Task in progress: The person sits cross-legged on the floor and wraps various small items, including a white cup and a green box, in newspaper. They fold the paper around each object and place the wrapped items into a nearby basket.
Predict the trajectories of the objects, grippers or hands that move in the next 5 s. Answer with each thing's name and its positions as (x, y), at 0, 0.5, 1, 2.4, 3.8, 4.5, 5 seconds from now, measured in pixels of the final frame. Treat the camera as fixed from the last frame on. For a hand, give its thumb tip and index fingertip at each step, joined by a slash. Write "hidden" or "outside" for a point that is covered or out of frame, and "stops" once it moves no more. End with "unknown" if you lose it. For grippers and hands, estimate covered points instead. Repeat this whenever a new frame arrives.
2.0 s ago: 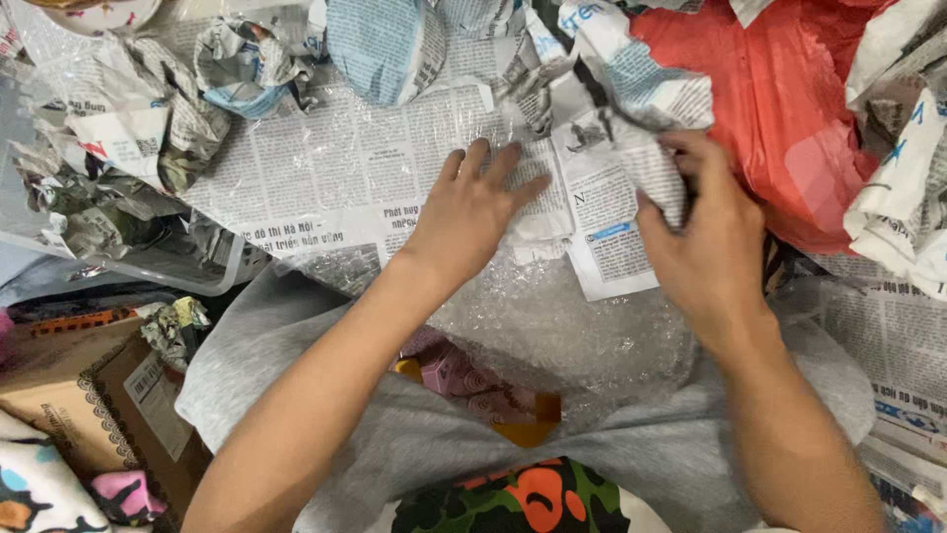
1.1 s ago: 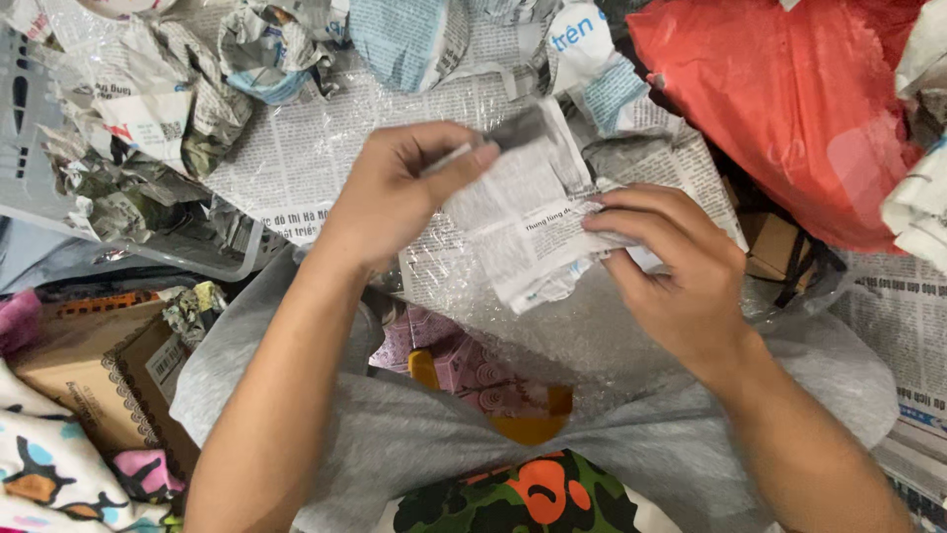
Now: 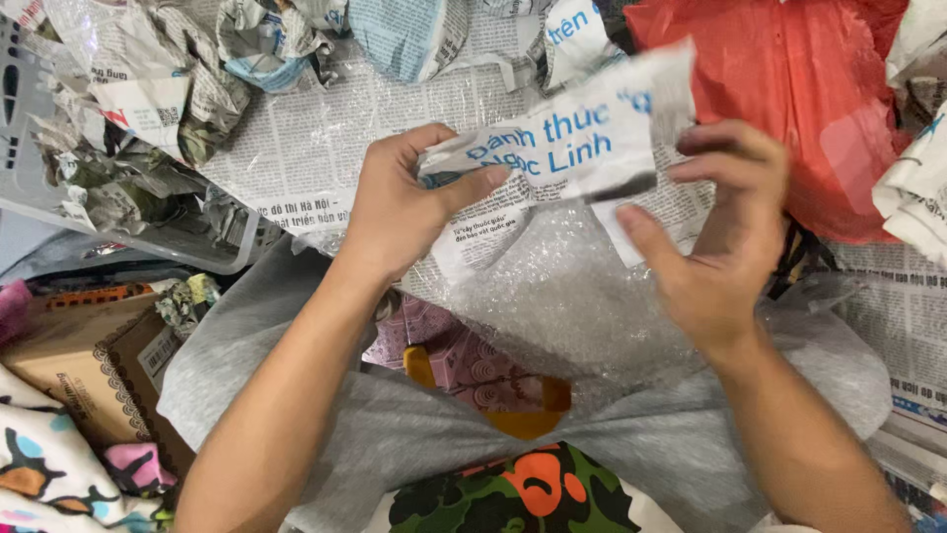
newspaper sheet with bold headline: (555, 155) (539, 164) (499, 191) (493, 82) stops
crumpled newspaper piece with blue word and photo: (917, 190) (917, 190) (917, 190) (533, 190) (476, 184) (361, 237) (361, 237)
torn newspaper sheet with light blue patches: (584, 44) (584, 44) (584, 44) (584, 44) (584, 44) (716, 189) (450, 205)
left hand: (498, 180)/(484, 177) (461, 139)/(464, 123) (487, 201)/(469, 150) (415, 190)/(396, 165) (533, 261)/(541, 181) (538, 270)/(531, 171) (532, 293)/(520, 201)
right hand: (618, 207)/(681, 158) (625, 242)/(597, 233) (697, 228)/(690, 202) (645, 234)/(598, 214) (628, 179)/(677, 100) (873, 128)/(817, 138) (487, 272)/(487, 221)

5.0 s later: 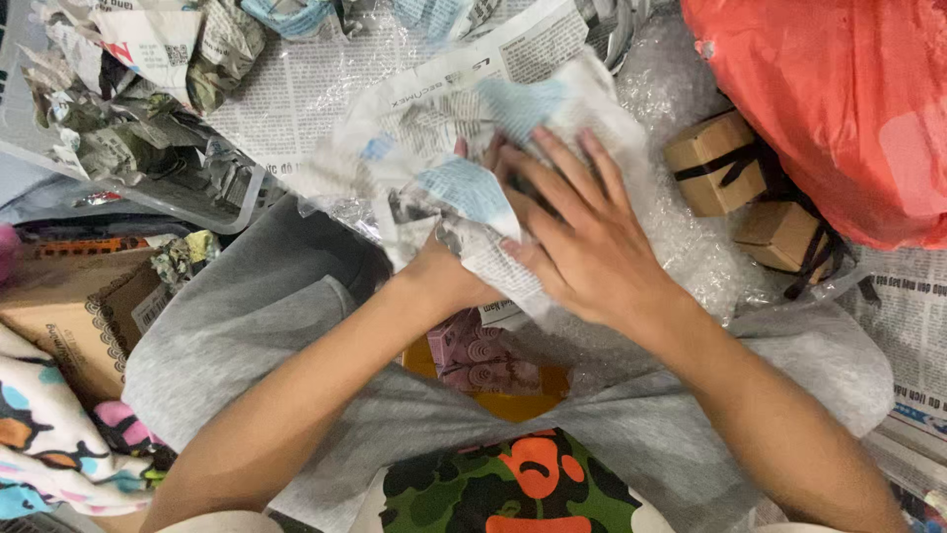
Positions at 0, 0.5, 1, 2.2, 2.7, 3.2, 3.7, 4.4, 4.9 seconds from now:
torn newspaper sheet with light blue patches: (473, 170) (475, 194) (464, 172) (469, 183) (489, 180) stops
folded newspaper sheet with blue lettering: hidden hidden hidden hidden hidden outside outside (944, 30) (946, 23)
narrow newspaper strip with blue letters: hidden hidden hidden hidden hidden hidden hidden (875, 75) (754, 74)
left hand: (542, 273)/(540, 175) (487, 218)/(460, 187) (427, 214)/(369, 125) (511, 242)/(507, 151) (497, 230)/(539, 167) (477, 238)/(537, 178) (490, 233)/(544, 181) (497, 246)/(534, 192) (490, 248)/(547, 204)
right hand: (502, 246)/(505, 193) (500, 240)/(504, 156) (498, 250)/(501, 164) (512, 241)/(523, 142) (874, 127)/outside outside outside (909, 128)/outside outside

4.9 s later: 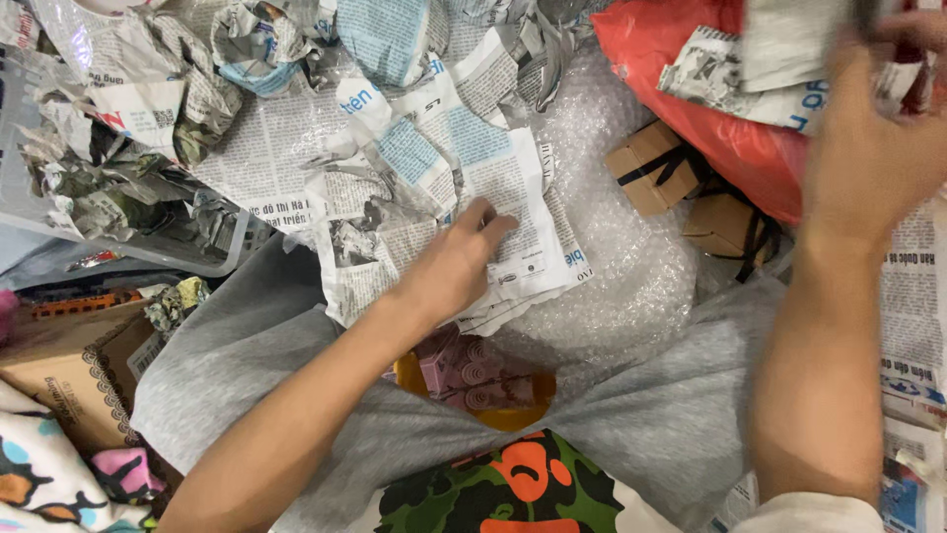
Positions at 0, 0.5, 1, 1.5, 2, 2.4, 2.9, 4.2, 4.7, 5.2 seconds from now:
folded newspaper sheet with blue lettering: (806, 41) (523, 156) (504, 180) (451, 214) (478, 192) (503, 157) (496, 168) (466, 207) (462, 200) (462, 200)
left hand: (465, 266)/(513, 221) (457, 171)/(469, 146) (479, 223)/(489, 178) (476, 238)/(486, 212) (483, 216)/(499, 202) (468, 192)/(472, 177) (477, 203)/(481, 200) (313, 162)/(287, 170) unknown
right hand: (832, 68)/(855, 41) (525, 237)/(527, 223) (504, 272)/(498, 224) (513, 248)/(494, 219) (499, 247)/(486, 226) (529, 225)/(501, 202) (500, 227)/(496, 210) (449, 293)/(428, 224) (446, 290)/(424, 221) (471, 229)/(457, 191)

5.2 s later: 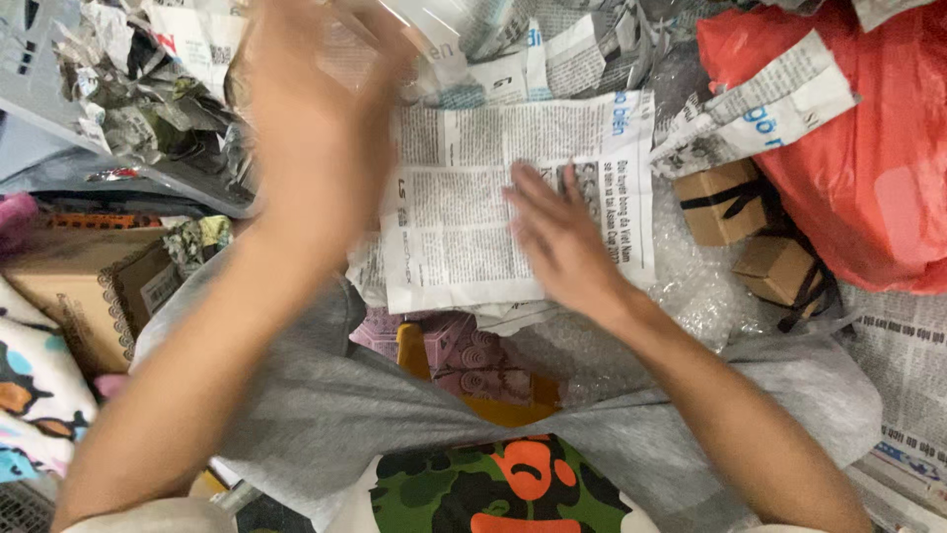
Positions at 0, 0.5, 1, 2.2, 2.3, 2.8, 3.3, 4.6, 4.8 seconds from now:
newspaper sheet with bold headline: (540, 67) (540, 67) (540, 67) (540, 67) (540, 67) (540, 67) (531, 346) (486, 351) (478, 350)
torn newspaper sheet with light blue patches: (475, 157) (475, 157) (475, 157) (446, 117) (451, 128) (476, 120) (543, 233) (537, 243) (531, 231)
folded newspaper sheet with blue lettering: (511, 200) (498, 217) (491, 217) (454, 235) (453, 237) (468, 239) (490, 276) (473, 292) (465, 293)
small white cup: hidden (515, 186) (512, 187) (503, 198) (503, 199) (506, 206) (507, 222) (503, 248) (494, 242)
right hand: (511, 234)/(503, 191) (576, 175)/(639, 114) (565, 175)/(566, 156) (525, 215)/(528, 176) (527, 216)/(532, 159) (532, 214)/(516, 187) (525, 232)/(535, 202) (527, 233)/(533, 216) (524, 236)/(530, 217)

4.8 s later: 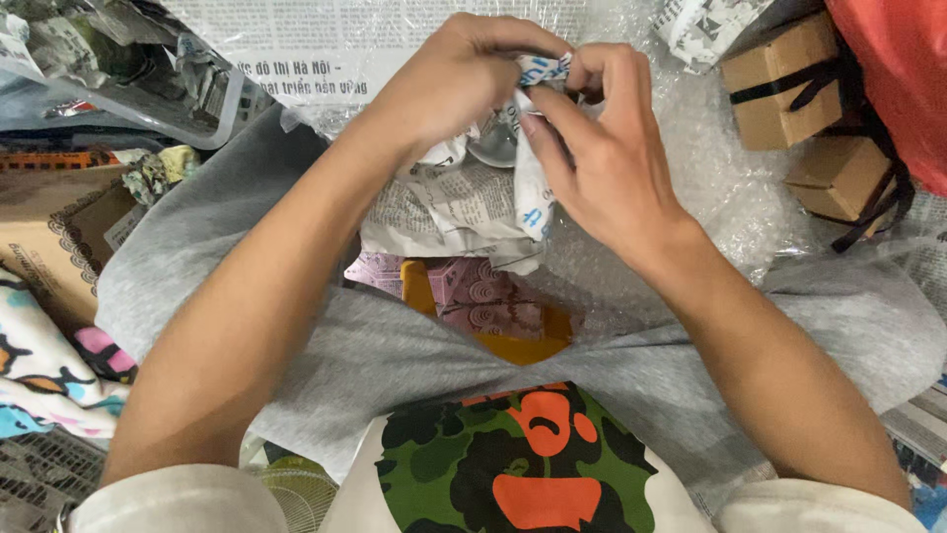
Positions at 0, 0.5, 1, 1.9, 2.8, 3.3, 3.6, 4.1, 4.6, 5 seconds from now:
newspaper sheet with bold headline: (481, 244) (475, 244) (450, 237) (486, 225) (679, 135) (625, 165) (642, 144) (581, 187) (579, 157) (593, 128)
folded newspaper sheet with blue lettering: (466, 200) (476, 200) (468, 184) (508, 196) hidden hidden hidden hidden hidden hidden
left hand: (507, 88)/(568, 54) (520, 99)/(554, 78) (494, 83)/(510, 79) (539, 136)/(569, 129) (543, 180)/(564, 84) (585, 273)/(637, 294) (600, 220)/(641, 174) (620, 221)/(573, 192) (601, 86)/(574, 127) (620, 16)/(607, 3)
right hand: (532, 131)/(538, 103) (545, 117)/(563, 87) (576, 139)/(543, 118) (543, 186)/(580, 154) (665, 98)/(663, 52) (625, 137)/(596, 125) (638, 131)/(599, 131) (643, 144)/(594, 121) (610, 185)/(641, 85) (639, 59)/(621, 92)

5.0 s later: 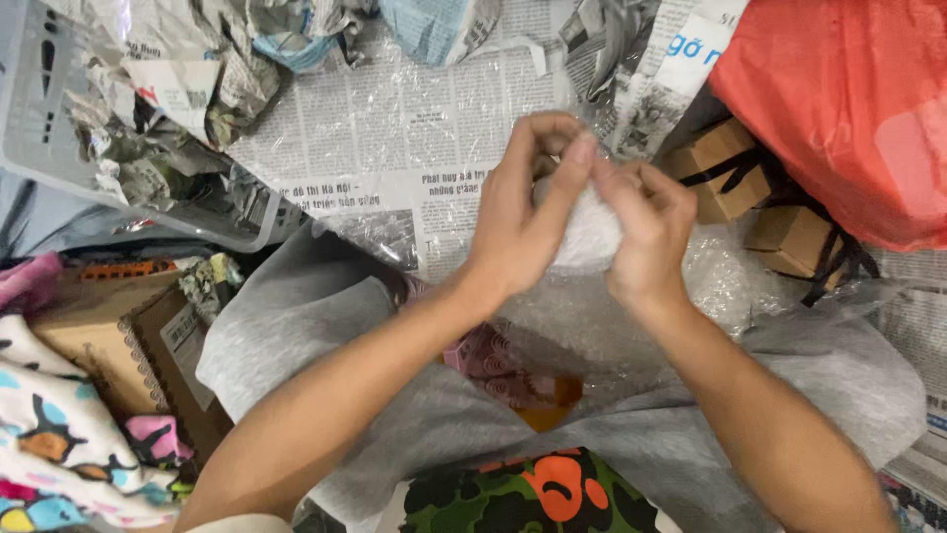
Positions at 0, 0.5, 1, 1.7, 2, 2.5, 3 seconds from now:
newspaper sheet with bold headline: (582, 219) (575, 191) (592, 189) (584, 198) (593, 207) (564, 182) (596, 186)
left hand: (585, 152)/(578, 134) (568, 140)/(568, 174) (564, 165)/(571, 161) (571, 149)/(558, 194) (580, 153)/(577, 130) (549, 162)/(575, 126) (540, 117)/(590, 128)
right hand: (611, 168)/(602, 190) (617, 144)/(593, 140) (618, 132)/(609, 169) (629, 150)/(593, 185) (604, 171)/(590, 194) (544, 242)/(573, 210) (660, 158)/(633, 188)

